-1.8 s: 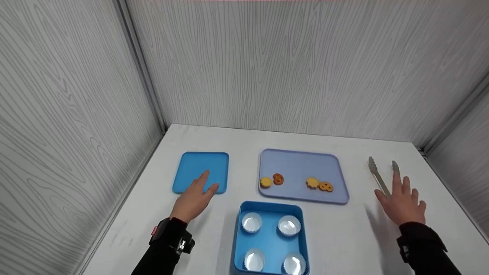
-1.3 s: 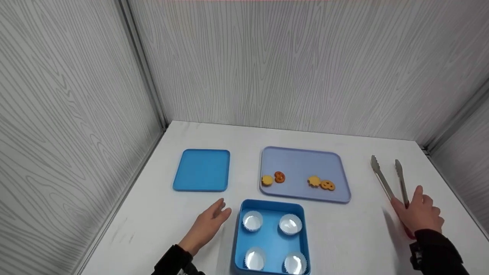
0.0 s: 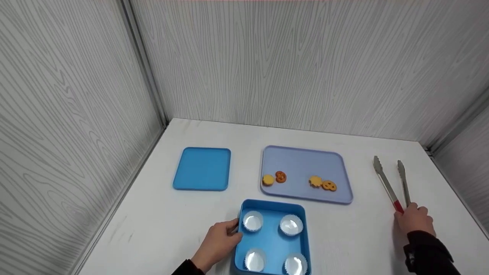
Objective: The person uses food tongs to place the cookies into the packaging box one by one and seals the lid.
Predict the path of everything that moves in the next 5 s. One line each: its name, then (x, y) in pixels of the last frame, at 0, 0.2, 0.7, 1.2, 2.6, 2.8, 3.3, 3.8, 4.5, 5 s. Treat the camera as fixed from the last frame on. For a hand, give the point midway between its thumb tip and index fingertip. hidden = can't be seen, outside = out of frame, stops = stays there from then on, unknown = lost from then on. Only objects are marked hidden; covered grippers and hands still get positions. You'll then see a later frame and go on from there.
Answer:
metal tongs with red handle: (397, 192) (398, 192) (402, 192) (394, 170) (372, 199) (372, 198) (373, 199) (373, 196) (352, 209) (342, 225)
round chocolate chip cookie: (329, 186) (329, 186) (329, 186) (329, 186) (329, 186) (329, 186) (336, 183) (334, 178) (302, 194) (294, 217)
right hand: (401, 209) (401, 211) (405, 205) (399, 185) (385, 212) (384, 212) (385, 211) (387, 210) (374, 219) (368, 231)

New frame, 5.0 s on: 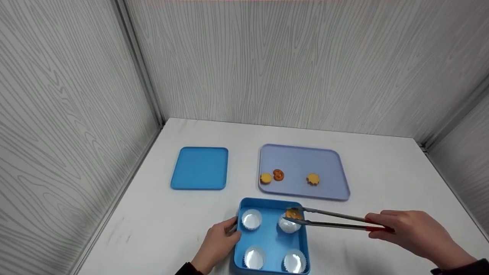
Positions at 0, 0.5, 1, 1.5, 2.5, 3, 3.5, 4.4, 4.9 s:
metal tongs with red handle: (341, 221) (340, 223) (341, 224) (339, 224) (353, 192) (352, 195) stops
round chocolate chip cookie: (293, 215) (294, 219) (293, 220) (288, 224) stops
right hand: (365, 226) (366, 231) (365, 232) (362, 230) (371, 209) (367, 211) (367, 213) stops

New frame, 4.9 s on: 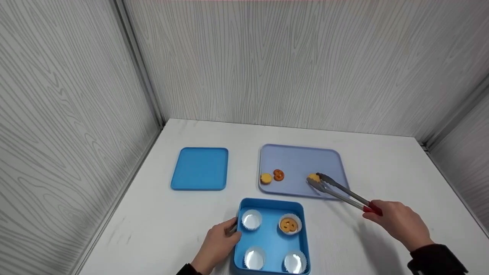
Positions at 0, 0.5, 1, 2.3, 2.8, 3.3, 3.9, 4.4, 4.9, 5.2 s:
metal tongs with red handle: (351, 197) (352, 197) (348, 192) (300, 220) (296, 223) (296, 223) (296, 225) (296, 224) (292, 221) (293, 221)
yellow flower-shaped cookie: (314, 178) (315, 178) (310, 171) (254, 208) (252, 214) (249, 218) stops
right hand: (364, 214) (363, 214) (363, 209) (321, 226) (317, 230) (315, 229) (315, 232) (314, 230) stops

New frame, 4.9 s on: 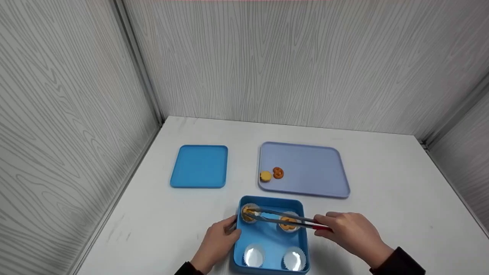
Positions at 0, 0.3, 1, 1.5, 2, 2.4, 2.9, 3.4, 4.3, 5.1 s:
metal tongs with red handle: (292, 219) (292, 219) (296, 213) (305, 196) (315, 188) (318, 191) (314, 192) (312, 189) (310, 185) (315, 186)
right hand: (311, 226) (312, 225) (317, 220) (325, 206) (331, 202) (333, 204) (329, 207) (327, 204) (324, 198) (328, 200)

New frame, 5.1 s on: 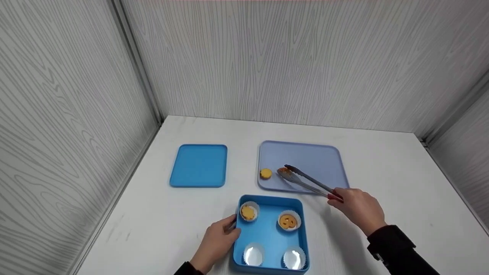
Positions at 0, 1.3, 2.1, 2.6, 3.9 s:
metal tongs with red handle: (314, 185) (323, 192) (346, 222) (359, 239) hidden
orange-brown patterned cookie: (285, 171) (287, 174) (294, 207) (299, 229) hidden
right hand: (328, 199) (340, 205) (373, 234) (385, 247) unknown

